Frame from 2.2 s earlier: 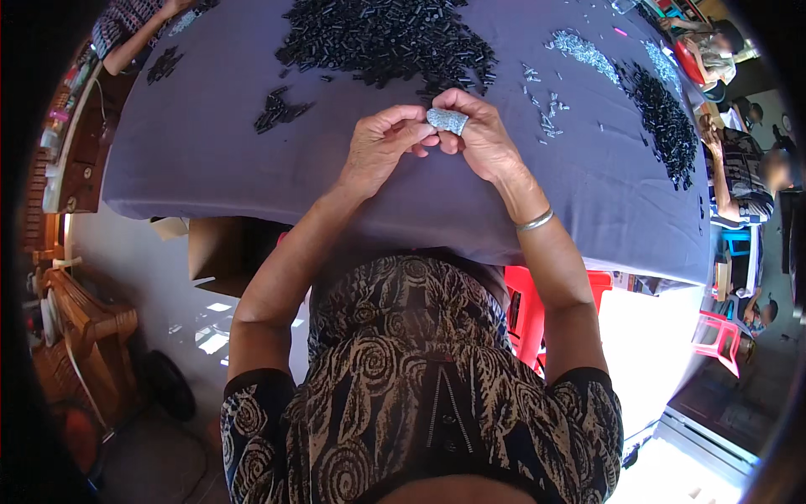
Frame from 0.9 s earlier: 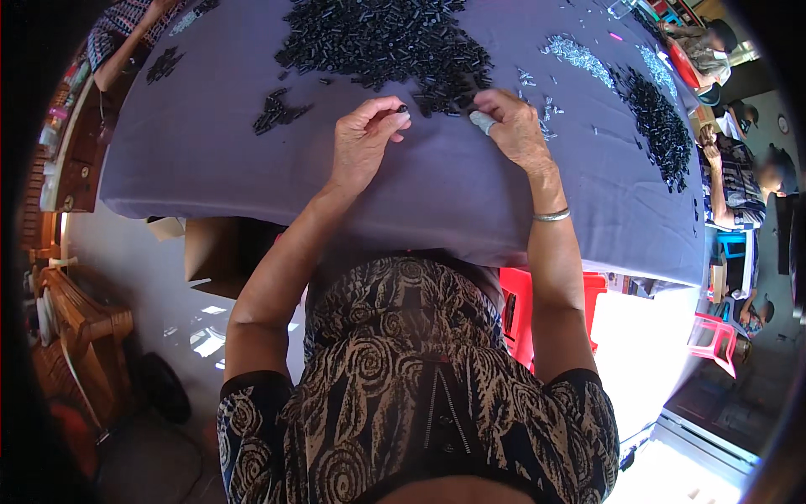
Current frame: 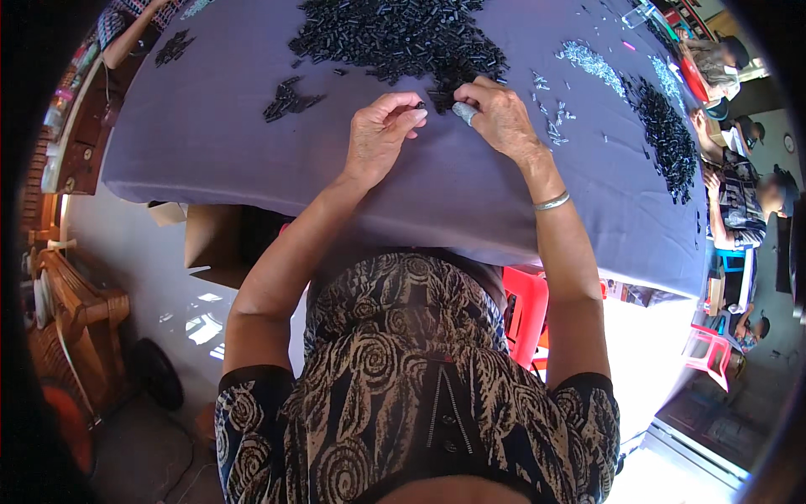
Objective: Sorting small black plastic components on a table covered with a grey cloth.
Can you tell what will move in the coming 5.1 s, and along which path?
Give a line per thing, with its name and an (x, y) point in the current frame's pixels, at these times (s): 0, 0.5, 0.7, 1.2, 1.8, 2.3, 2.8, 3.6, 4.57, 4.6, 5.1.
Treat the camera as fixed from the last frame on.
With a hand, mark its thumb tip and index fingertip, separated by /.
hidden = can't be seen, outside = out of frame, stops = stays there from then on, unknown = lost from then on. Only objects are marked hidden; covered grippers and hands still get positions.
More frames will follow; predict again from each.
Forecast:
small black plastic tube: (421, 107) (430, 111) (432, 112) (432, 113) (428, 112) (428, 116) (432, 115) (442, 125) (437, 121) (435, 121) hidden
left hand: (421, 113)/(421, 102) (428, 119)/(430, 106) (430, 121)/(432, 106) (430, 124)/(431, 109) (423, 121)/(426, 108) (425, 124)/(427, 110) (426, 122)/(426, 108) (440, 131)/(440, 120) (434, 127)/(436, 114) (431, 128)/(434, 115) (412, 127)/(415, 115)
right hand: (465, 108)/(461, 100) (452, 106)/(453, 100) (448, 110)/(445, 103) (444, 111)/(440, 102) (446, 109)/(438, 101) (443, 116)/(439, 106) (443, 112)/(441, 105) (453, 121)/(451, 116) (450, 119)/(447, 118) (450, 120)/(446, 119) (432, 121)/(428, 119)

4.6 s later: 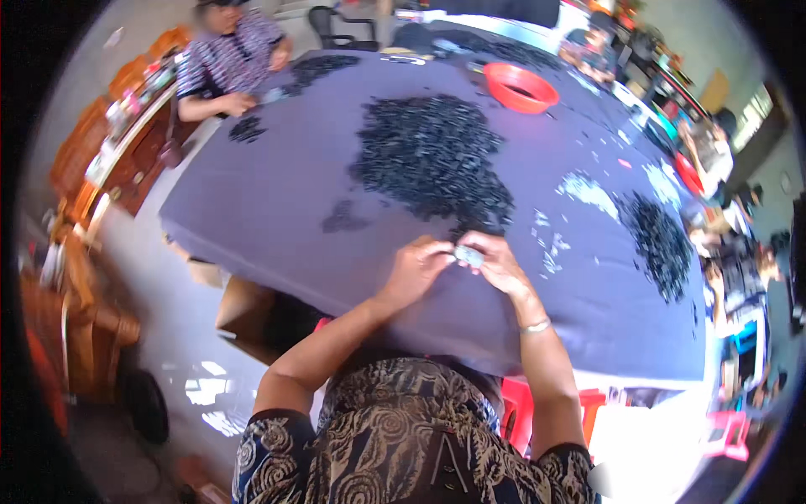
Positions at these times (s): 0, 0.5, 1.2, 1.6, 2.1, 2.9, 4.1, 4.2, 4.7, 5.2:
left hand: (448, 258)/(450, 247) (432, 256)/(436, 247) (432, 254)/(437, 245) (432, 254)/(437, 245) (433, 254)/(436, 245) (435, 260)/(437, 251) (447, 257)/(450, 244) (446, 257)/(450, 244) (455, 256)/(456, 241) (459, 263)/(461, 254)
right hand: (462, 253)/(459, 252) (448, 253)/(446, 251) (447, 255)/(443, 247) (453, 252)/(445, 251) (457, 249)/(446, 253) (457, 243)/(448, 258) (463, 243)/(460, 255) (463, 241)/(458, 254) (482, 227)/(461, 254) (466, 246)/(450, 267)

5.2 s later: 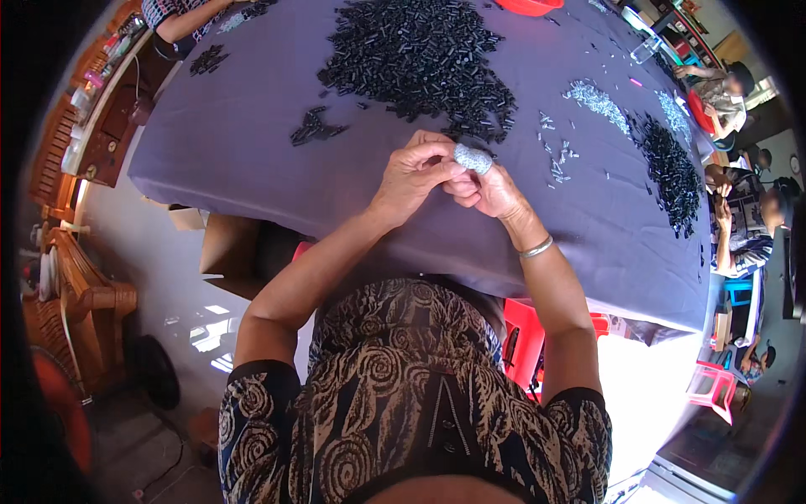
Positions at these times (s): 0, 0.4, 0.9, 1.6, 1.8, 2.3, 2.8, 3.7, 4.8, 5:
left hand: (457, 168)/(459, 156) (456, 170)/(464, 151) (454, 155)/(464, 159) (455, 159)/(457, 148) (404, 139)/(404, 132) (328, 124)/(323, 111) (358, 303)/(372, 290) (366, 317)/(368, 308) (360, 103)/(367, 94) (361, 106)/(369, 99)
right hand: (465, 147)/(446, 172) (458, 151)/(441, 173) (459, 148)/(450, 185) (464, 141)/(446, 164) (445, 151)/(425, 180) (426, 182)/(424, 191) (457, 155)/(451, 155) (447, 157)/(444, 160) (541, 112)/(533, 115) (526, 121)/(524, 116)

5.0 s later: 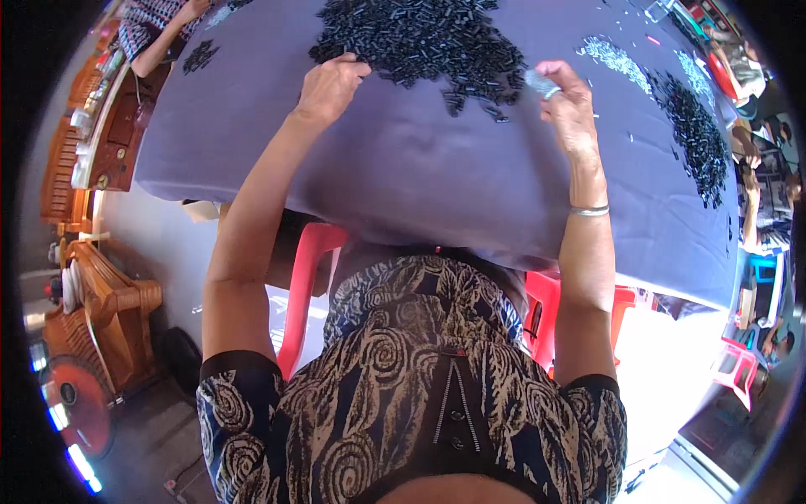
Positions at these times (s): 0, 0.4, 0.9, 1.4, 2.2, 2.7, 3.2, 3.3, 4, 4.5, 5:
small black plastic tube: hidden hidden (470, 110) (461, 116) (444, 127) (439, 131) (439, 133) (440, 135) (444, 120) stops
left hand: (358, 79)/(365, 71) (428, 107)/(432, 98) (461, 120)/(467, 96) (452, 121)/(457, 106) (436, 131)/(439, 117) (435, 133)/(439, 121) (434, 132)/(439, 121) (435, 134)/(440, 123) (442, 128)/(446, 114) stops
right hand: (535, 80)/(533, 74) (509, 121)/(510, 114) (481, 116)/(485, 107) (462, 124)/(464, 110) (456, 118)/(449, 117) (450, 124)/(441, 130) (449, 127)/(443, 129) (448, 131)/(444, 130) (513, 83)/(504, 83) (517, 101)/(513, 95) (590, 103)/(581, 86)

